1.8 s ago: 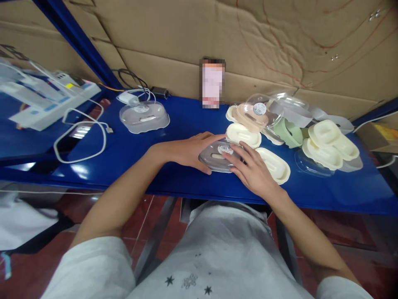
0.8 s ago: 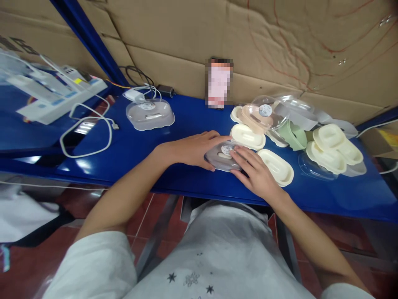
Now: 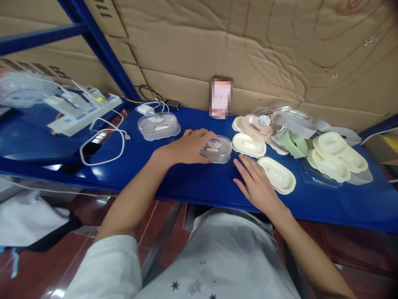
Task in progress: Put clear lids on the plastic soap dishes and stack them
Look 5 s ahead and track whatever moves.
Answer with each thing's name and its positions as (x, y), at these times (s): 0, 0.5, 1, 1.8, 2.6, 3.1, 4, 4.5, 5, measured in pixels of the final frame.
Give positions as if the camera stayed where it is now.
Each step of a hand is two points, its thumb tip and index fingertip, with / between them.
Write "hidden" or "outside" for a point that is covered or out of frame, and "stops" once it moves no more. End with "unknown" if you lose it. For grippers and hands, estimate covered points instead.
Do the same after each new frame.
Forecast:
gray soap dish with clear lid: (215, 149) (193, 122) (189, 119) stops
cream soap dish base: (277, 175) (276, 174) (262, 171) (233, 161) (227, 158) (228, 158) (227, 167) (225, 174) hidden
pink slotted soap dish insert: (256, 127) (256, 127) (256, 127) (256, 127) (252, 128) (254, 128) (228, 156) (225, 161) (225, 160)
clear lid with sticker: (265, 120) (265, 120) (265, 120) (265, 120) (262, 121) (255, 138) stops
left hand: (212, 161)/(218, 141) (198, 129)/(195, 116) (226, 150)/(232, 140) (222, 174)/(224, 159) (221, 168)/(218, 156) (221, 167)/(218, 156) (218, 167)/(230, 147) (213, 172)/(224, 150) unknown
right hand: (236, 179)/(233, 158) (255, 173)/(255, 158) (257, 187)/(253, 172) (259, 154)/(254, 153) (255, 144)/(251, 136) (256, 143)/(255, 134) (232, 176)/(228, 169) (229, 179)/(218, 168) (244, 161)/(238, 146)

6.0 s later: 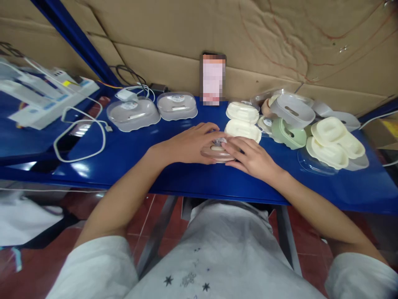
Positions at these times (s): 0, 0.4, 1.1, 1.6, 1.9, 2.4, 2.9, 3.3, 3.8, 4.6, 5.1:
pink slotted soap dish insert: (217, 149) (218, 150) (219, 150) (219, 151) (219, 151) (221, 149) (176, 151) (142, 138) stops
clear lid with sticker: (219, 145) (219, 144) (219, 144) (219, 145) (219, 145) (221, 144) (174, 148) (139, 132) stops
cream soap dish base: (243, 131) (243, 131) (243, 131) (243, 131) (243, 131) (243, 131) (243, 130) (229, 141) (234, 143) (227, 152) (228, 150)
green slotted soap dish insert: (290, 134) (290, 134) (290, 134) (290, 134) (290, 134) (290, 134) (290, 134) (304, 136) (271, 130) (233, 138) (230, 137)
left hand: (214, 160)/(228, 137) (216, 164)/(227, 134) (216, 166)/(228, 131) (218, 168)/(227, 132) (216, 163)/(227, 134) (220, 163)/(228, 135) (178, 162)/(180, 135) (192, 151)/(196, 131) (228, 158)/(235, 133) (229, 162)/(235, 133) (231, 154)/(231, 124)
right hand: (227, 163)/(220, 145) (229, 159)/(218, 147) (229, 162)/(219, 145) (230, 160)/(219, 145) (228, 164)/(220, 147) (228, 163)/(223, 142) (237, 147)/(234, 134) (262, 132)/(257, 126) (249, 141)/(243, 134) (230, 157)/(220, 148) (236, 154)/(228, 141)

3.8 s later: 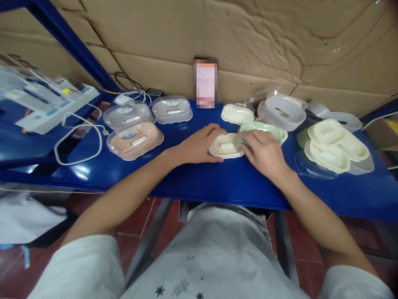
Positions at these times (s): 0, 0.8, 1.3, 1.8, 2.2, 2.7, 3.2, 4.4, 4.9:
cream soap dish base: (226, 146) (219, 156) (220, 154) (219, 156) hidden hidden hidden hidden hidden
green slotted soap dish insert: (262, 133) (225, 142) (222, 141) (222, 142) (223, 142) (222, 144) (221, 145) (214, 155) (192, 140)
clear lid with sticker: hidden hidden hidden hidden (251, 133) (252, 133) (222, 139) (216, 149) (190, 134)
left hand: (221, 161)/(227, 136) (222, 165)/(228, 137) (223, 158)/(224, 127) (223, 154)/(223, 130) (221, 157)/(222, 129) (220, 159)/(222, 130) (222, 161)/(225, 124) (204, 164)/(206, 134) (169, 156)/(168, 138)
right hand: (241, 145)/(235, 137) (221, 160)/(213, 152) (228, 157)/(221, 145) (228, 157)/(221, 145) (242, 142)/(237, 130) (246, 139)/(246, 124) (229, 154)/(215, 143) (222, 164)/(212, 151) (220, 158)/(207, 145)

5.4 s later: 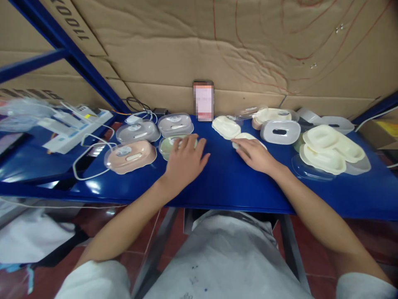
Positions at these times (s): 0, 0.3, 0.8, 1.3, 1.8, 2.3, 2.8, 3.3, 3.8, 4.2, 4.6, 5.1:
cream soap dish base: (249, 145) (240, 162) (233, 165) (231, 162) (227, 166) (230, 169) hidden hidden hidden hidden hidden hidden
gray slotted soap dish insert: (280, 132) (278, 132) (277, 129) (277, 129) (229, 155) (229, 158) (221, 159) (220, 161) (207, 175) (131, 182) stops
clear lid with sticker: hidden hidden hidden hidden (255, 142) (254, 143) (242, 148) (220, 156) (208, 170) (129, 177) stops
cream soap dish base: (226, 127) (226, 127) (226, 127) (226, 127) (226, 127) (226, 127) (226, 127) (226, 127) (226, 127) (226, 127) (217, 137) (222, 160)
left hand: (207, 154)/(205, 142) (229, 165)/(229, 162) (226, 176)/(235, 158) (226, 174)/(232, 153) (226, 171)/(232, 142) (222, 171)/(230, 151) (215, 174)/(223, 142) (217, 175)/(226, 139) (205, 189)/(206, 158) (133, 194)/(126, 169) (163, 194)/(162, 168) (225, 171)/(224, 166)
right hand: (239, 149)/(232, 140) (263, 140)/(259, 133) (266, 139)/(268, 132) (266, 138)/(270, 131) (229, 166)/(223, 159) (244, 148)/(246, 137) (240, 158)/(238, 143) (229, 171)/(214, 166) (230, 165)/(218, 156) (227, 162)/(220, 156) (225, 158)/(221, 145) (240, 144)/(231, 134)

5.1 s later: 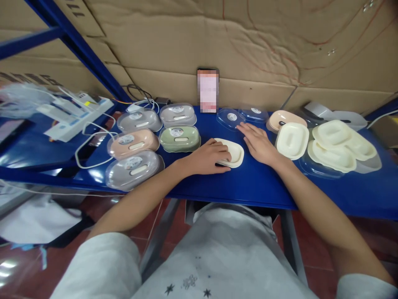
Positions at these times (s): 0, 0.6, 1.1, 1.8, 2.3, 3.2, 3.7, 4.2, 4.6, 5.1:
cream soap dish base: (227, 153) (227, 152) (227, 148) (227, 150) (233, 133) (224, 169) (226, 166) hidden hidden hidden
clear lid with sticker: (231, 119) (237, 130) (227, 144) (244, 133) (244, 133) (244, 133) (244, 133) (241, 133) (222, 147) (220, 149)
pink slotted soap dish insert: (285, 121) (285, 121) (285, 121) (282, 122) (274, 115) (228, 157) (225, 156) (224, 154) (222, 154) (221, 155)
left hand: (228, 165)/(228, 160) (219, 160)/(228, 145) (223, 159)/(229, 139) (224, 159)/(221, 158) (225, 146)/(224, 142) (222, 174)/(232, 150) (222, 169)/(233, 143) (222, 167)/(231, 136) stops
right hand: (245, 138)/(236, 127) (240, 141)/(242, 128) (237, 157)/(228, 143) (270, 125)/(275, 123) (275, 121)/(272, 121) (223, 173)/(211, 162) (234, 154)/(222, 148) (244, 142)/(241, 129) (228, 161)/(217, 149) (231, 161)/(216, 152)

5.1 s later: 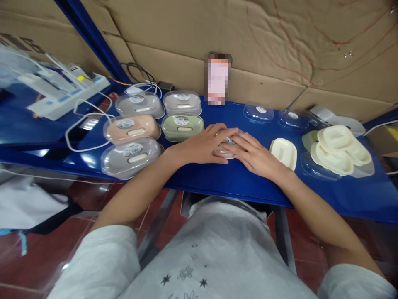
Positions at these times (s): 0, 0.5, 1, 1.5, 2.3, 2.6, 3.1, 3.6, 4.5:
clear lid with sticker: (132, 152) (132, 152) (132, 152) (132, 152) (138, 149) stops
clear lid with sticker: (228, 143) (228, 142) (229, 142) (221, 146) (189, 138) stops
pink slotted soap dish insert: (226, 149) (226, 147) (227, 147) (219, 152) (187, 144) stops
cream soap dish base: (283, 154) (283, 154) (283, 154) (283, 154) (283, 154) (284, 156) (249, 144) (242, 148) (244, 152)
cream soap dish base: (332, 159) (332, 159) (332, 159) (332, 159) (332, 159) (332, 159) (324, 150) (289, 144) (270, 139)
left hand: (226, 161)/(238, 130) (229, 160)/(235, 131) (226, 157)/(236, 132) (165, 165)/(162, 140) (135, 167)/(112, 136) (158, 177)/(149, 154) (241, 156)/(243, 152) (239, 160)/(241, 149) (240, 164)/(241, 155)
right hand: (237, 156)/(222, 145) (235, 159)/(224, 144) (235, 159)/(229, 138) (229, 165)/(219, 148) (200, 153)/(189, 136) (259, 147)/(264, 135) (306, 152)/(303, 139) (289, 158)/(281, 152) (302, 135)/(302, 125)

